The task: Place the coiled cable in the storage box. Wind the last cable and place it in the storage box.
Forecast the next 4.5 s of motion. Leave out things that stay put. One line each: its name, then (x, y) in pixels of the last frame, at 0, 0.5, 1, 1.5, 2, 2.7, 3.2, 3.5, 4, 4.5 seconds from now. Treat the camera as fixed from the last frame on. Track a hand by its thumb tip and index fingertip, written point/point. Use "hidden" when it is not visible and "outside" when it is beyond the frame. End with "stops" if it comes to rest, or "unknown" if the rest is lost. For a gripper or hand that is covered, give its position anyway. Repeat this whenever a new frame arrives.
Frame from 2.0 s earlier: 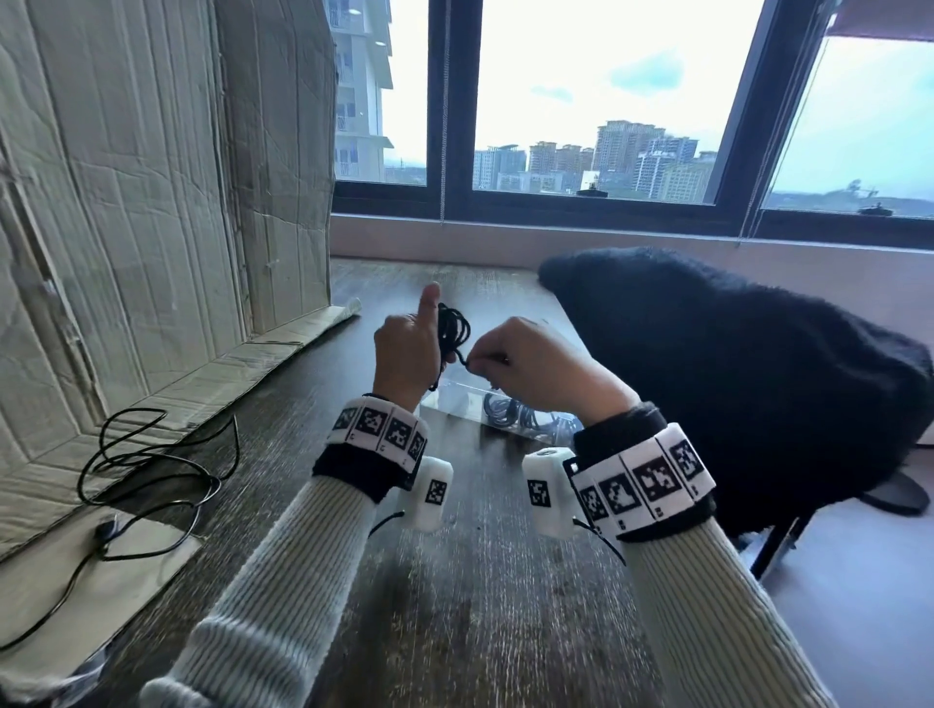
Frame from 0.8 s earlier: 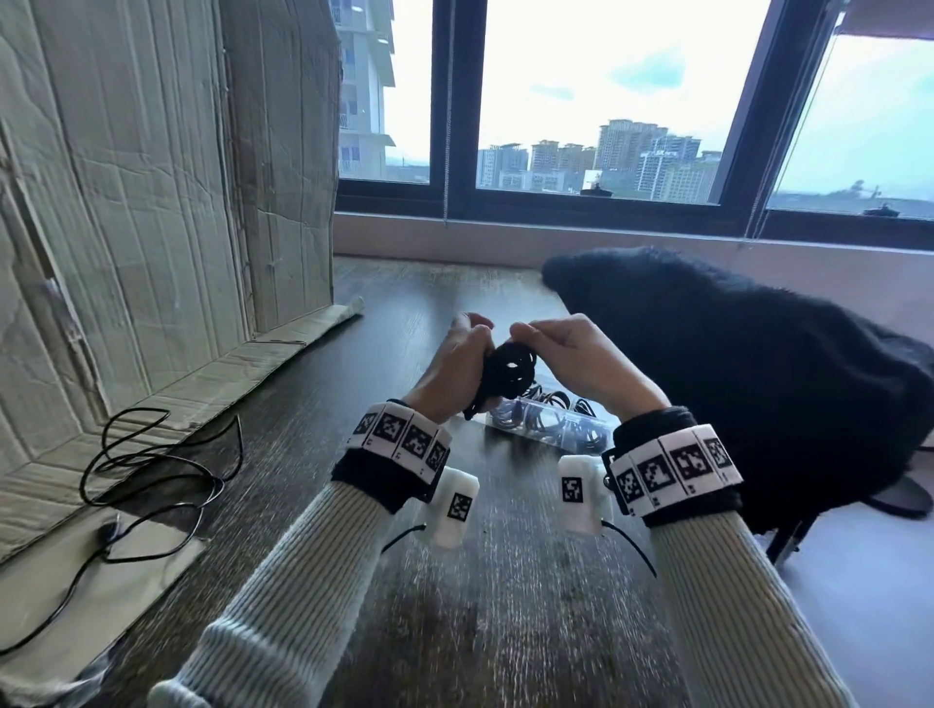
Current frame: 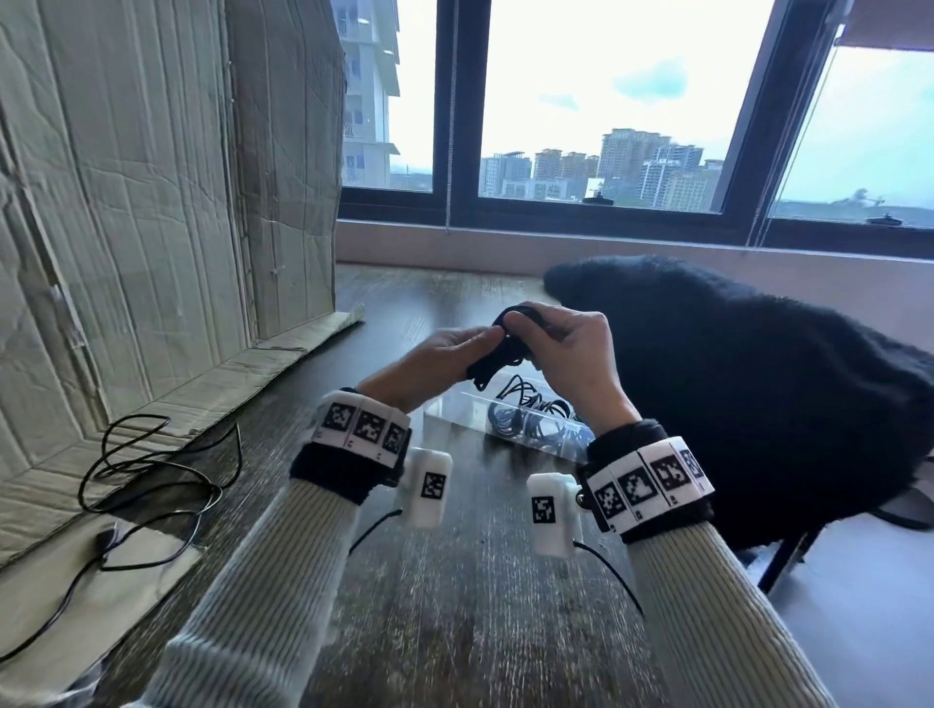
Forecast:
black cable: (504, 346) (497, 342) (502, 376) (498, 389) (496, 394) (484, 413) stops
black cable: (155, 489) (155, 489) (155, 489) (155, 489) (155, 489) (155, 489) (266, 454) (334, 432) (452, 395) (445, 350)
clear plastic storage box: (514, 418) (514, 418) (550, 415) (551, 417) (551, 418) (531, 417) stops
left hand: (508, 329)/(520, 353) (502, 364)/(506, 368) (505, 377)/(478, 370) (538, 387)/(490, 394) (485, 396)/(491, 401) (494, 405)/(485, 395) (251, 512)/(220, 470) (293, 473)/(296, 459) (475, 336)/(477, 326) (442, 350)/(440, 359)
right hand: (510, 316)/(501, 319) (505, 337)/(506, 320) (589, 421)/(584, 421) (591, 424)/(584, 423) (600, 427)/(591, 426) (547, 420)/(555, 416) (450, 503)/(458, 495) (452, 485)/(456, 469) (469, 381)/(465, 383) (624, 276)/(612, 272)

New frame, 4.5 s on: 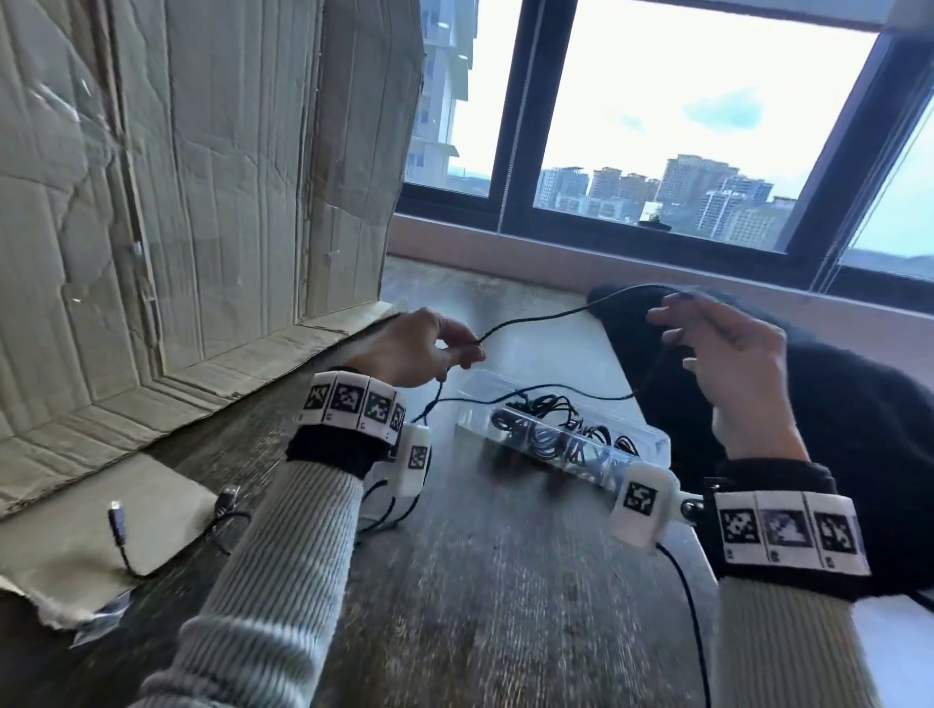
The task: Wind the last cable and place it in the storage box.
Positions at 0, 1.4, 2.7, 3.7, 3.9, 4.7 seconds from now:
black cable: (489, 350) (552, 350) (530, 385) (533, 364) (546, 356) (475, 317)
left hand: (482, 352)/(478, 360) (559, 324)/(561, 336) (477, 271)/(485, 288) (513, 283)/(535, 320) (552, 301)/(570, 378) (443, 251)/(468, 268)
right hand: (679, 302)/(667, 297) (593, 334)/(582, 353) (620, 369)/(645, 403) (554, 360)/(541, 374) (565, 337)/(552, 343) (529, 373)/(508, 362)

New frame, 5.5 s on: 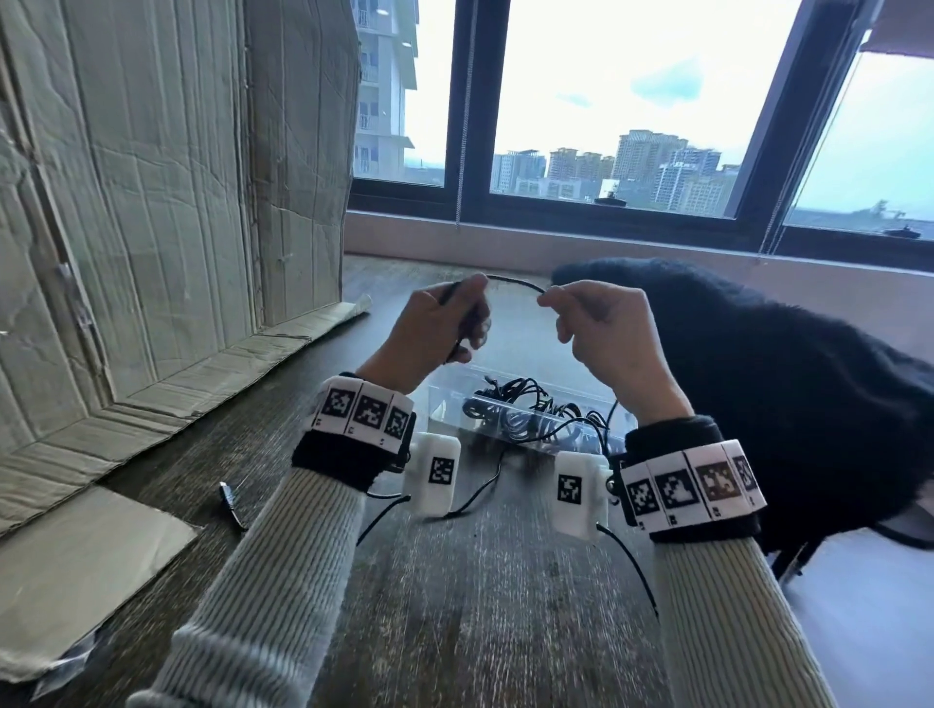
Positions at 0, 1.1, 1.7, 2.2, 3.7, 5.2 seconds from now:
black cable: (479, 299) (500, 339) (448, 301) (489, 333) (492, 350) (488, 347)
left hand: (484, 274)/(487, 316) (545, 328)/(529, 376) (416, 246)/(467, 261) (475, 273)/(500, 353) (537, 351)/(519, 389) (523, 355)/(512, 381)
right hand: (549, 288)/(538, 303) (524, 320)/(533, 323) (497, 351)/(486, 350) (517, 335)/(505, 343) (508, 341)/(528, 330) (578, 290)/(567, 275)

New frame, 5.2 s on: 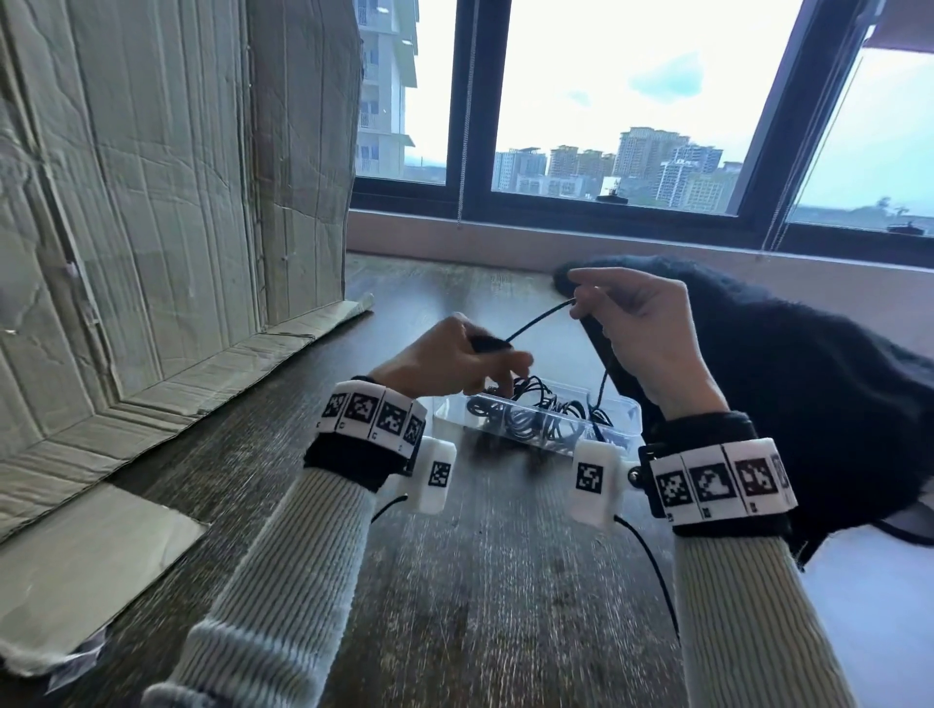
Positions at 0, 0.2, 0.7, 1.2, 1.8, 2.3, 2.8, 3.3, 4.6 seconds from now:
black cable: (493, 345) (475, 328) (434, 301) (488, 366) (498, 364) (477, 310) (454, 308) (489, 347) (479, 286)
left hand: (528, 353)/(517, 379) (498, 296)/(514, 328) (406, 246)/(444, 260) (478, 274)/(520, 330) (536, 373)/(530, 390) (473, 272)/(508, 275) (445, 253)/(478, 281) (472, 275)/(506, 359) (473, 297)/(456, 288)
right hand: (582, 288)/(572, 273) (570, 296)/(562, 298) (483, 359)/(477, 366) (494, 375)/(471, 381) (530, 342)/(525, 331) (506, 313)/(494, 323) (483, 365)/(468, 371) (480, 353)/(498, 326) (670, 382)/(669, 382)

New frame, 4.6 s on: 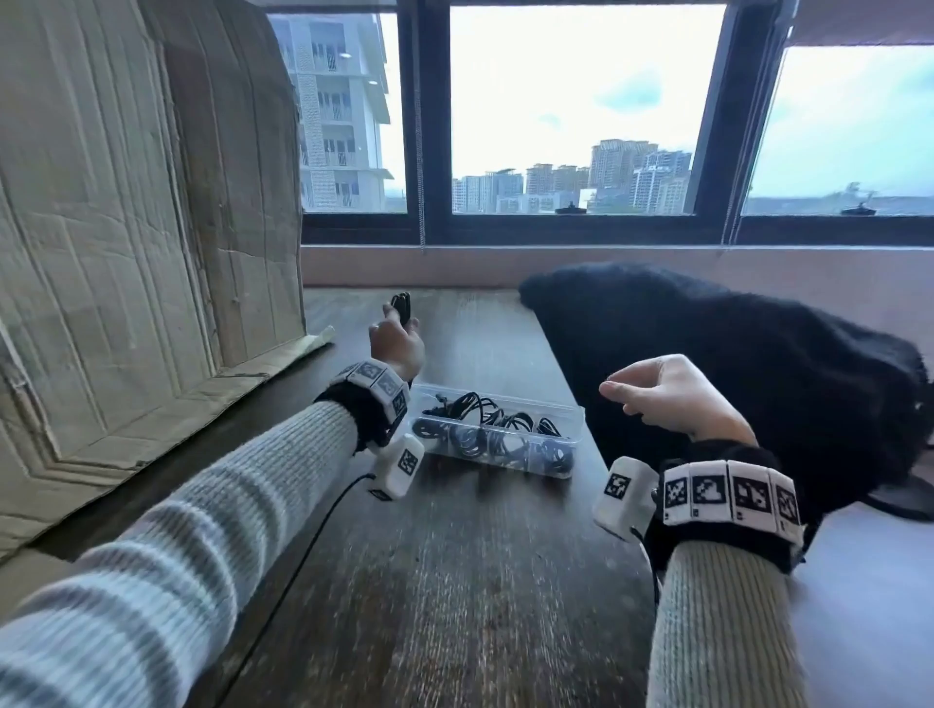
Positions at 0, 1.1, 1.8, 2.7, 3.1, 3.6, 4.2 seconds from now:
black cable: (401, 309) (407, 409) (380, 446) (380, 446) (380, 446) (380, 446) hidden
clear plastic storage box: (489, 434) (479, 437) (468, 432) (491, 452) (485, 450) (473, 450) (476, 451)
left hand: (411, 321)/(396, 313) (395, 410)/(399, 408) (382, 394)/(385, 407) (464, 457)/(472, 427) (461, 457)/(471, 433) (393, 463)/(424, 428) (383, 469)/(440, 424)
right hand: (600, 386)/(601, 386) (558, 424)/(573, 430) (554, 378)/(561, 402) (513, 447)/(518, 428) (529, 469)/(524, 437) (542, 467)/(531, 436) (517, 465)/(519, 443)

